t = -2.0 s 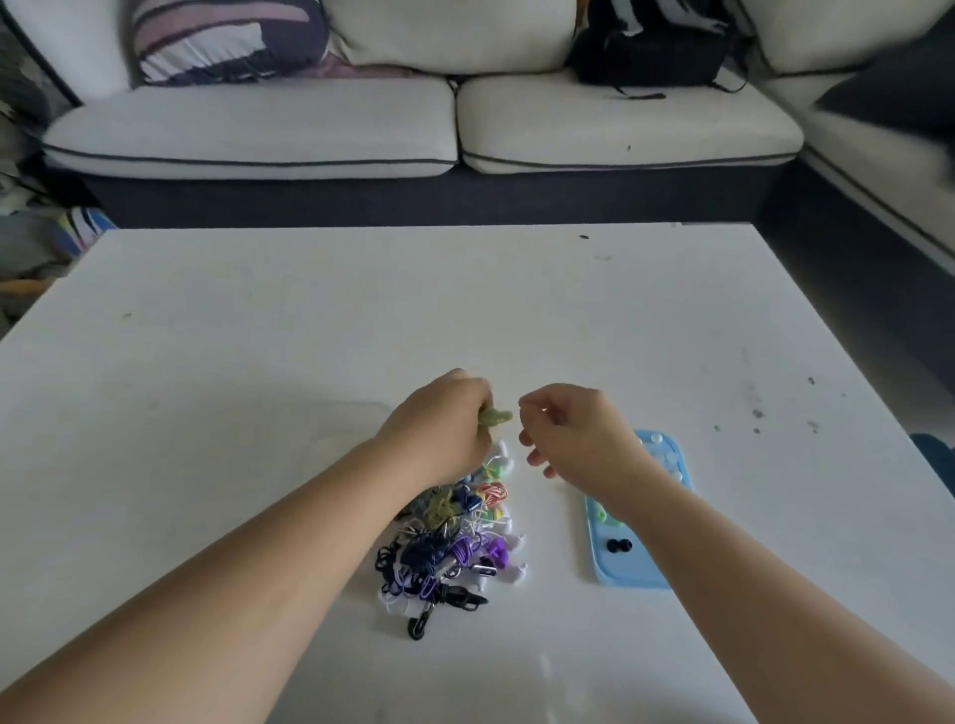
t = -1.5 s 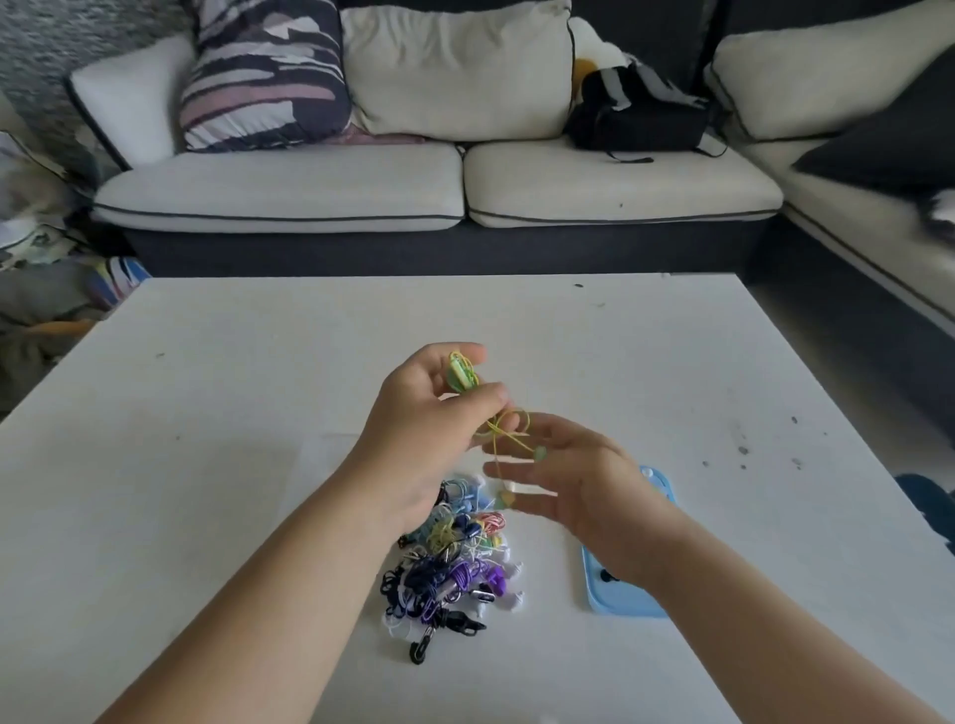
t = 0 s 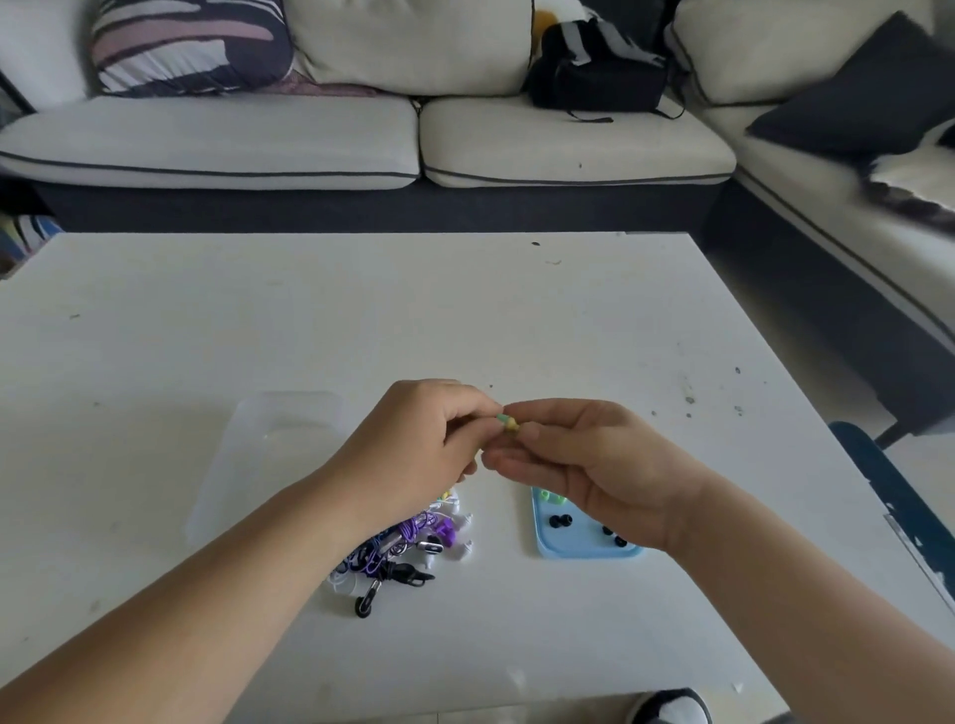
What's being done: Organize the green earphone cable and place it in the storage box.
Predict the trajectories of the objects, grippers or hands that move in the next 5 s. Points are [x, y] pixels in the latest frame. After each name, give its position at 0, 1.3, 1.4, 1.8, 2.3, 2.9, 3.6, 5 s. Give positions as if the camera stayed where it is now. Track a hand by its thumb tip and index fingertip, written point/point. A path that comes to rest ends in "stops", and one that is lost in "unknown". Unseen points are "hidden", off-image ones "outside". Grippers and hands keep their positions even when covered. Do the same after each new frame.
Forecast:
green earphones: [506, 424] [523, 518] [524, 521] [478, 522] [468, 514] [463, 504] [456, 477] [453, 473]
left hand: [491, 423]/[504, 432] [544, 423]/[556, 418] [541, 426]/[553, 421] [521, 439]/[531, 439] [512, 437]/[520, 436] [500, 429]/[511, 419] [501, 405]/[515, 398] [497, 409]/[511, 408]
right hand: [525, 440]/[495, 426] [556, 460]/[560, 455] [551, 468]/[553, 460] [584, 482]/[580, 498] [580, 493]/[572, 511] [569, 455]/[565, 453] [536, 422]/[519, 412] [535, 414]/[518, 410]

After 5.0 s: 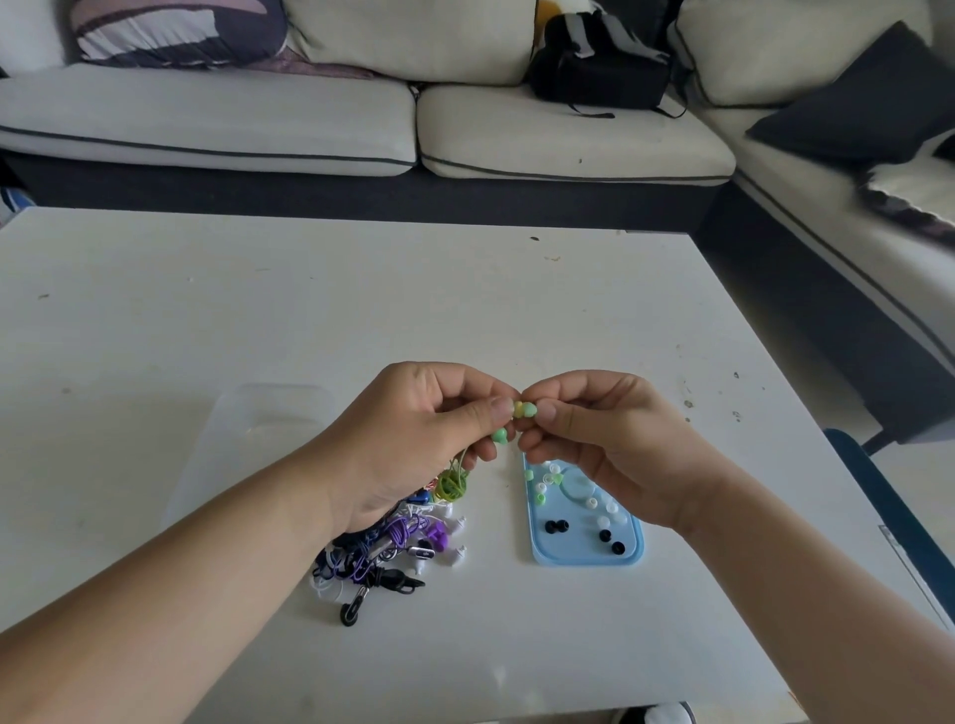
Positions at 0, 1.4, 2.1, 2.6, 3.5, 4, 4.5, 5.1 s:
green earphones: [451, 479] [461, 463] [464, 465] [467, 473] [480, 497] [475, 494] [480, 480] [480, 479]
green ear tip: [530, 409] [518, 380] [512, 381] [516, 392] [506, 411] [499, 401] [501, 395] [507, 399]
left hand: [499, 411]/[513, 410] [490, 385]/[502, 382] [486, 385]/[500, 381] [495, 397]/[507, 391] [502, 440]/[502, 412] [500, 429]/[501, 400] [501, 420]/[503, 388] [505, 427]/[506, 397]
right hand: [539, 418]/[520, 413] [526, 397]/[516, 397] [524, 396]/[513, 396] [535, 397]/[509, 401] [557, 496]/[566, 518] [544, 433]/[541, 424] [539, 425]/[518, 416] [537, 428]/[512, 424]

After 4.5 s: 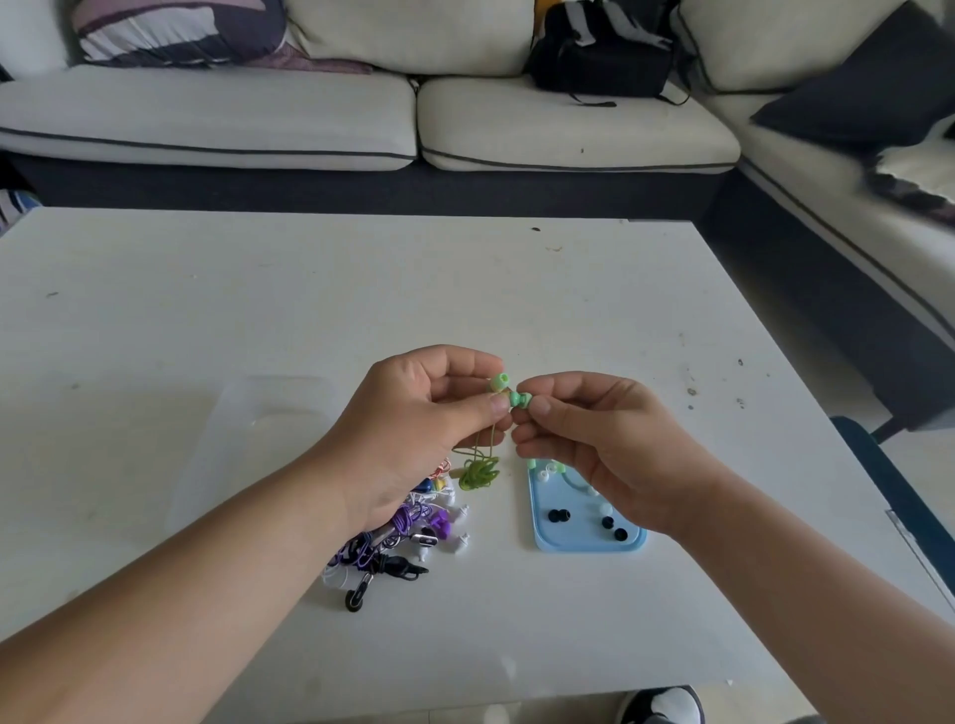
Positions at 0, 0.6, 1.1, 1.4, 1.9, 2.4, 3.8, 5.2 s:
green earphones: [479, 466] [480, 464] [484, 471] [476, 454] [479, 458] [479, 456] [486, 460] [447, 446]
green ear tip: [500, 381] [505, 384] [508, 388] [505, 381] [505, 378] [507, 375] [504, 369] [461, 353]
green ear tip: [525, 400] [525, 404] [524, 406] [524, 397] [523, 394] [526, 394] [524, 386] [477, 371]
left hand: [500, 406]/[501, 375] [504, 412]/[504, 383] [506, 417]/[504, 389] [502, 408]/[497, 379] [503, 406]/[499, 378] [503, 402]/[501, 374] [503, 395]/[499, 368] [461, 377]/[451, 352]
right hand: [537, 411]/[517, 402] [536, 413]/[510, 410] [536, 416]/[518, 419] [539, 418]/[514, 402] [538, 403]/[514, 399] [539, 401]/[513, 395] [530, 397]/[521, 406] [496, 387]/[478, 384]

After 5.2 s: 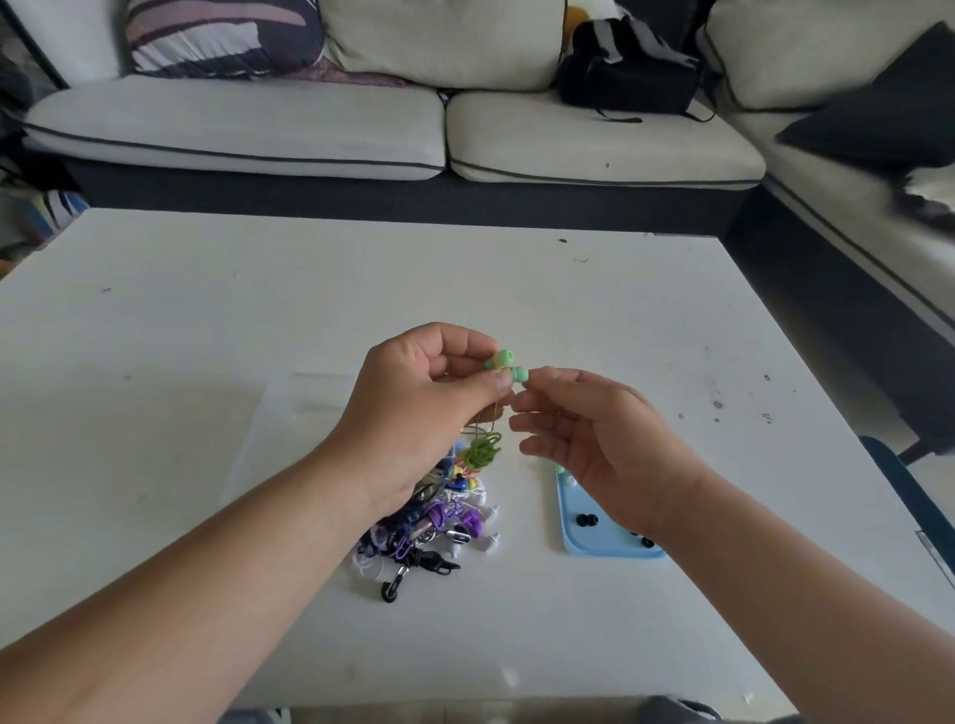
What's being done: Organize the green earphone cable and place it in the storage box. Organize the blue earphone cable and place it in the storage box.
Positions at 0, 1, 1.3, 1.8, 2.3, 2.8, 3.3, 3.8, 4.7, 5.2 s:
green earphones: [482, 446] [333, 461] [328, 448] stops
dark blue earphones: [397, 525] [397, 525] [423, 507] [413, 477] [424, 410] [451, 451] [515, 421] [508, 411] [541, 498] [524, 522]
green ear tip: [506, 357] [373, 405] [346, 415] stops
left hand: [506, 379]/[497, 356] [341, 393]/[346, 377] [427, 526]/[407, 509] [417, 424]/[424, 448] [466, 340]/[441, 373] [493, 403]/[508, 388] [504, 415]/[534, 406] [503, 388]/[511, 383] [576, 417]/[588, 396] [565, 444]/[581, 433]
right hand: [536, 390]/[518, 388] [448, 397]/[434, 393] [451, 481]/[457, 498] [473, 484]/[466, 474] [471, 454]/[441, 411] [529, 423]/[505, 408] [551, 455]/[517, 420] [548, 432]/[525, 409] [625, 434]/[623, 436] [604, 513]/[611, 518]

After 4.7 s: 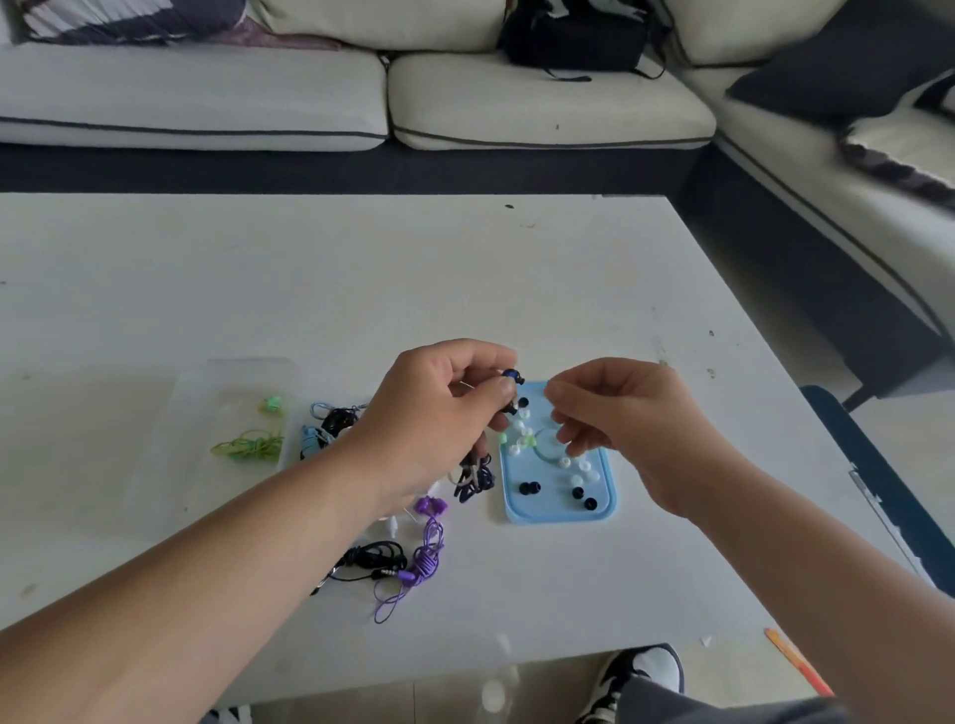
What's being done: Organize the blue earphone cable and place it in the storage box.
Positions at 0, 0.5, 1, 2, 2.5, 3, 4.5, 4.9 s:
dark blue earphones: [475, 470] [461, 496] [452, 481] [410, 439] [409, 441] [411, 445] [446, 391] [421, 443]
black ear tip: [534, 487] hidden hidden [468, 352] stops
left hand: [501, 383]/[513, 360] [494, 413]/[510, 400] [473, 394]/[492, 384] [441, 363]/[453, 348] [446, 366]/[460, 354] stops
right hand: [554, 397]/[553, 400] [545, 480]/[553, 485] [541, 464]/[541, 473] [481, 364]/[468, 360] [483, 362]/[468, 367] [472, 367]/[467, 372] [478, 363]/[459, 363] [477, 359]/[464, 379]

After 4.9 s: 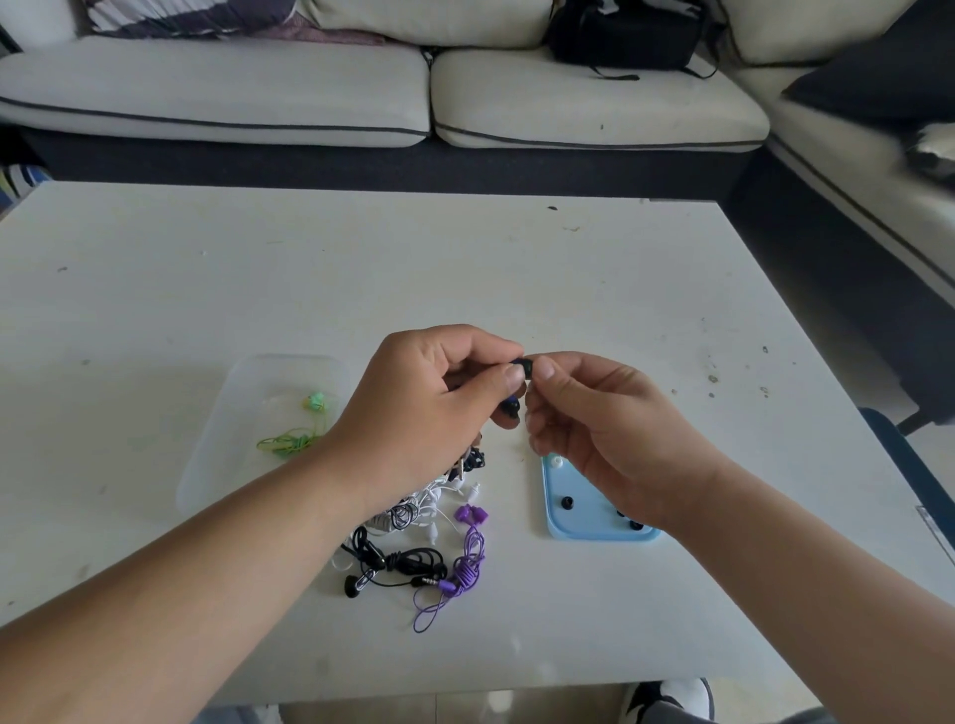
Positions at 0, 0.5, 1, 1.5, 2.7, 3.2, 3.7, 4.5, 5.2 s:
dark blue earphones: [473, 454] [477, 453] [484, 478] [456, 442] [434, 429] [446, 426] [438, 428] [441, 428] [457, 426]
black ear tip: [527, 367] [530, 364] [538, 393] [506, 352] [487, 338] [496, 337] [502, 337] [495, 335] [490, 335]
black ear tip: [567, 502] [567, 502] [568, 503] [522, 404] [492, 365] [496, 361] [502, 364] [501, 354] [498, 353]
left hand: [507, 378]/[521, 362] [502, 397]/[516, 359] [527, 428]/[534, 385] [500, 391]/[503, 345] [481, 365]/[478, 334] [489, 366]/[486, 332] [495, 375]/[492, 336] [494, 373]/[483, 335] [495, 362]/[480, 336]
right hand: [538, 372]/[522, 392] [550, 363]/[528, 384] [581, 506]/[577, 520] [529, 418]/[529, 393] [511, 382]/[495, 364] [519, 379]/[500, 363] [524, 381]/[504, 368] [525, 368]/[509, 371] [512, 367]/[505, 369]

